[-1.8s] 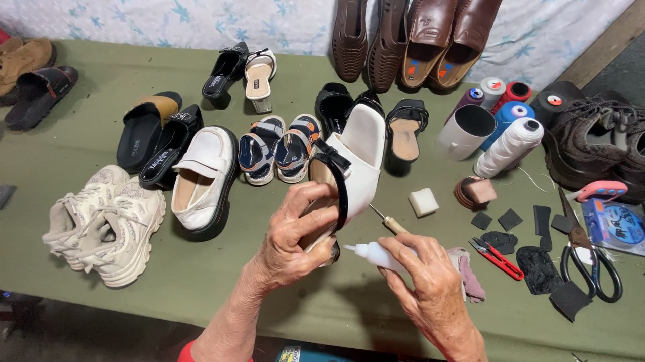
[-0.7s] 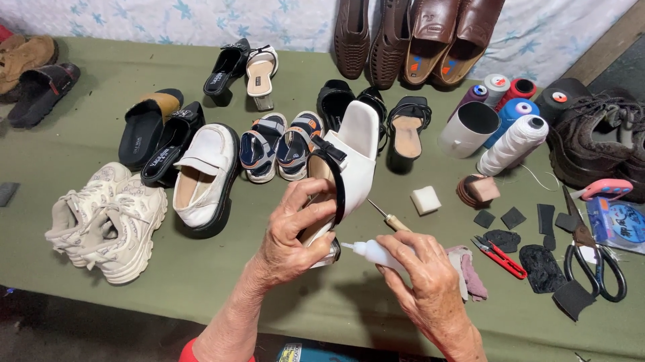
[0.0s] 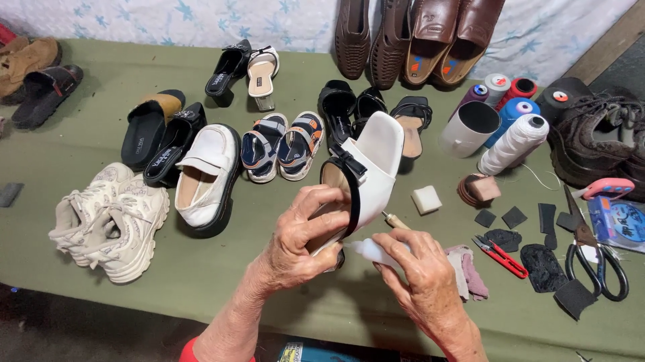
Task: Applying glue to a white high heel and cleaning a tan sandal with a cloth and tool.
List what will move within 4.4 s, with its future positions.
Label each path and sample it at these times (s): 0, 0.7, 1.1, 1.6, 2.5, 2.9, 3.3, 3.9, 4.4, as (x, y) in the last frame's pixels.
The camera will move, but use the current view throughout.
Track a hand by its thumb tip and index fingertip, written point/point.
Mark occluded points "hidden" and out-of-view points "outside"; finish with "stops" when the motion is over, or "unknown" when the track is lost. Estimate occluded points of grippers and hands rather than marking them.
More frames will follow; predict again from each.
white high heel with black bow: (358, 185) (362, 188) (346, 178) (330, 173) (355, 183) (347, 178) (346, 179) (340, 177) (323, 173)
left hand: (332, 240)/(350, 224) (333, 243)/(352, 228) (332, 232)/(344, 208) (326, 224)/(335, 198) (334, 241)/(350, 221) (332, 235)/(344, 212) (331, 236)/(343, 214) (330, 230)/(341, 206) (323, 220)/(329, 193)

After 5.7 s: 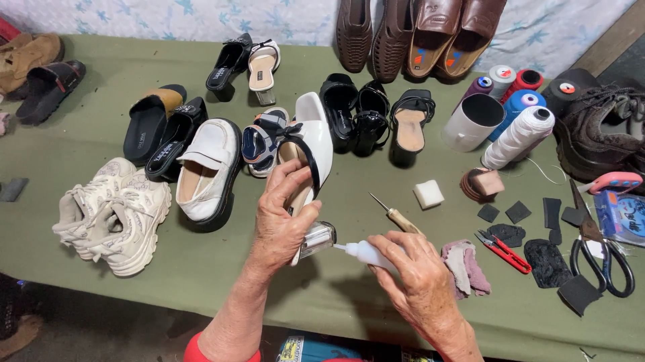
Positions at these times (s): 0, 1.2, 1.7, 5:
white high heel with black bow: (305, 169) (333, 192) (341, 196) (300, 72)
small white glue bottle: (371, 254) (424, 224) (441, 169) (435, 162)
left hand: (316, 202)/(315, 174) (336, 227)/(341, 215) (347, 235)/(345, 217) (336, 215)/(342, 210)
right hand: (376, 261)/(374, 239) (419, 233)/(433, 219) (435, 174)/(449, 167) (387, 263)/(380, 260)

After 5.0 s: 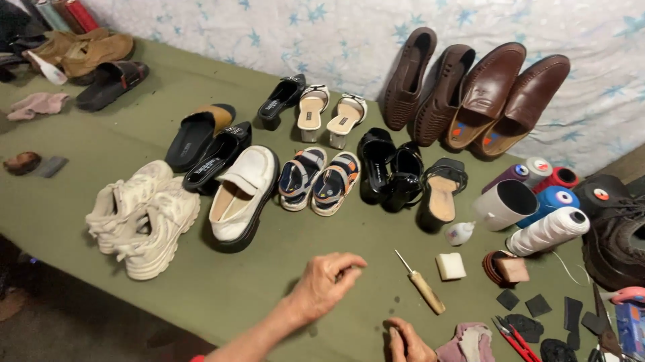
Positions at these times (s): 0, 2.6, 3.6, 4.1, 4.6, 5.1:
tan strap sandal with black sole: (199, 135) (266, 160) (354, 271) (354, 292) (348, 295) (348, 295)
pink cloth: (468, 345) (468, 345) (485, 357) (431, 289) (403, 278) (453, 297)
left hand: (357, 271)/(364, 267) (253, 184)/(261, 165) (346, 323)/(341, 277) (338, 338)/(344, 296) (327, 334)/(341, 297) (317, 325)/(333, 289)
right hand: (394, 330)/(387, 324) (396, 334)/(389, 330) outside/(486, 346) (431, 301)/(428, 285) (399, 291)/(391, 281) (441, 304)/(436, 286)

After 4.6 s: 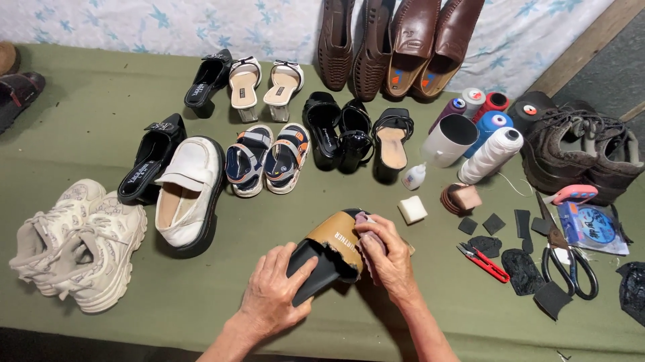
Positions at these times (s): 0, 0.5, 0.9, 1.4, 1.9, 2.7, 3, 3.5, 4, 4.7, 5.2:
tan strap sandal with black sole: (322, 256) (324, 256) (315, 258) (321, 253) (316, 258) (310, 266) (311, 268) (310, 270) (310, 271) (305, 263) (319, 271)
pink cloth: (363, 223) (410, 228) (421, 262) (424, 257) (442, 264) stops
brown-stained polish sponge: (467, 197) (467, 197) (467, 197) (467, 197) (467, 197) (339, 241) (349, 220) (342, 227) (333, 238) (355, 229) (365, 223)
left hand: (309, 297)/(313, 259) (299, 292)/(306, 255) (312, 257)/(316, 246) (327, 222)/(339, 217) (323, 243)/(332, 229) (335, 271)/(326, 281) (338, 276)/(333, 286) (343, 281)/(336, 291) (347, 286)/(337, 296) (334, 272)/(333, 277) (321, 245)/(356, 241)
right hand: (366, 239)/(357, 232) (406, 239)/(399, 224) (435, 256)/(425, 241) (420, 263)/(423, 246) (460, 209)/(492, 191) (343, 249)/(338, 226) (357, 224)/(350, 206) (349, 230)/(342, 210) (342, 238)/(330, 221) (368, 232)/(355, 215) (372, 232)/(370, 209)

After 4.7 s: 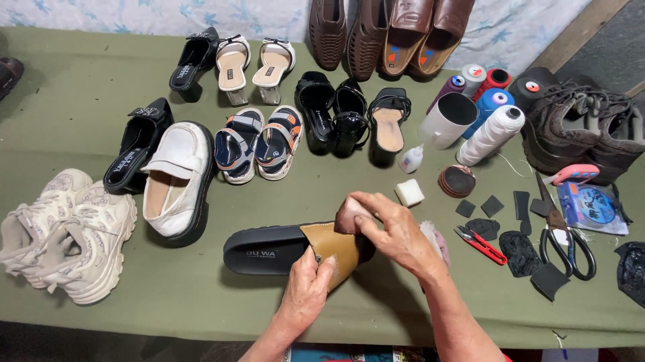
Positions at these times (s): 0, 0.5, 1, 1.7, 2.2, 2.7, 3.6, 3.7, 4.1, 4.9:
tan strap sandal with black sole: (300, 250) (313, 259) (309, 254) (305, 251) (299, 244) (299, 240) (311, 245) (315, 244) (313, 235) (306, 225)
brown-stained polish sponge: (351, 215) (361, 209) (372, 208) (376, 195) (379, 208) (379, 215) (369, 210) (353, 222) (349, 230) (335, 255)
left hand: (330, 259)/(329, 264) (315, 233)/(351, 227) (293, 227)/(324, 223) (284, 217)/(321, 206) (314, 235)/(314, 233) (339, 265)/(311, 258) (322, 244)/(304, 259) (326, 244)/(310, 260) (326, 237)/(313, 255) (319, 221)/(308, 244)
right hand: (364, 218)/(351, 200) (367, 218)/(366, 194) (378, 219)/(377, 195) (383, 206)/(384, 183) (382, 220)/(390, 194) (384, 225)/(391, 200) (379, 228)/(388, 202) (366, 238)/(367, 211) (365, 246)/(363, 219) (350, 267)/(344, 247)

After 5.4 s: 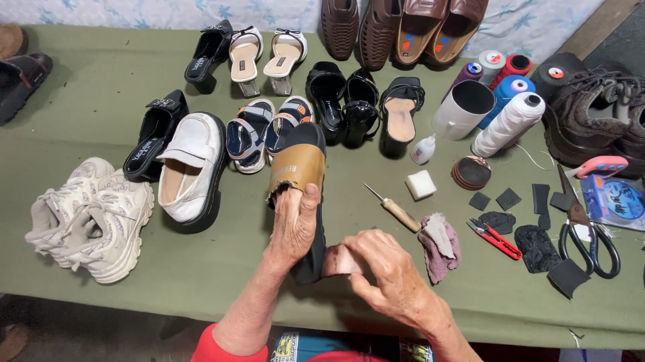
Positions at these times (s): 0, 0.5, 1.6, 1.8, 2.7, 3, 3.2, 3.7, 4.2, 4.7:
tan strap sandal with black sole: (299, 197) (301, 209) (316, 253) (315, 259) (306, 253) (307, 253) (315, 253) (328, 245) (343, 266) (350, 272)
brown-stained polish sponge: (341, 261) (381, 220) (398, 207) (412, 201) (398, 202) (397, 205) (400, 206) (372, 234) (371, 206) (387, 191)
left hand: (310, 189)/(303, 216) (315, 196)/(295, 228) (348, 277)/(311, 289) (347, 290)/(310, 298) (304, 257)/(310, 245) (312, 229)/(322, 227) (325, 233)/(337, 232) (338, 263)/(327, 267) (346, 299)/(325, 290) (343, 314)/(328, 300)
right hand: (357, 270)/(345, 248) (394, 235)/(391, 208) (408, 216)/(410, 190) (421, 212)/(421, 188) (405, 210)/(406, 185) (404, 214)/(407, 188) (408, 215)/(412, 192) (387, 243)/(375, 218) (386, 220)/(374, 192) (398, 202)/(389, 173)

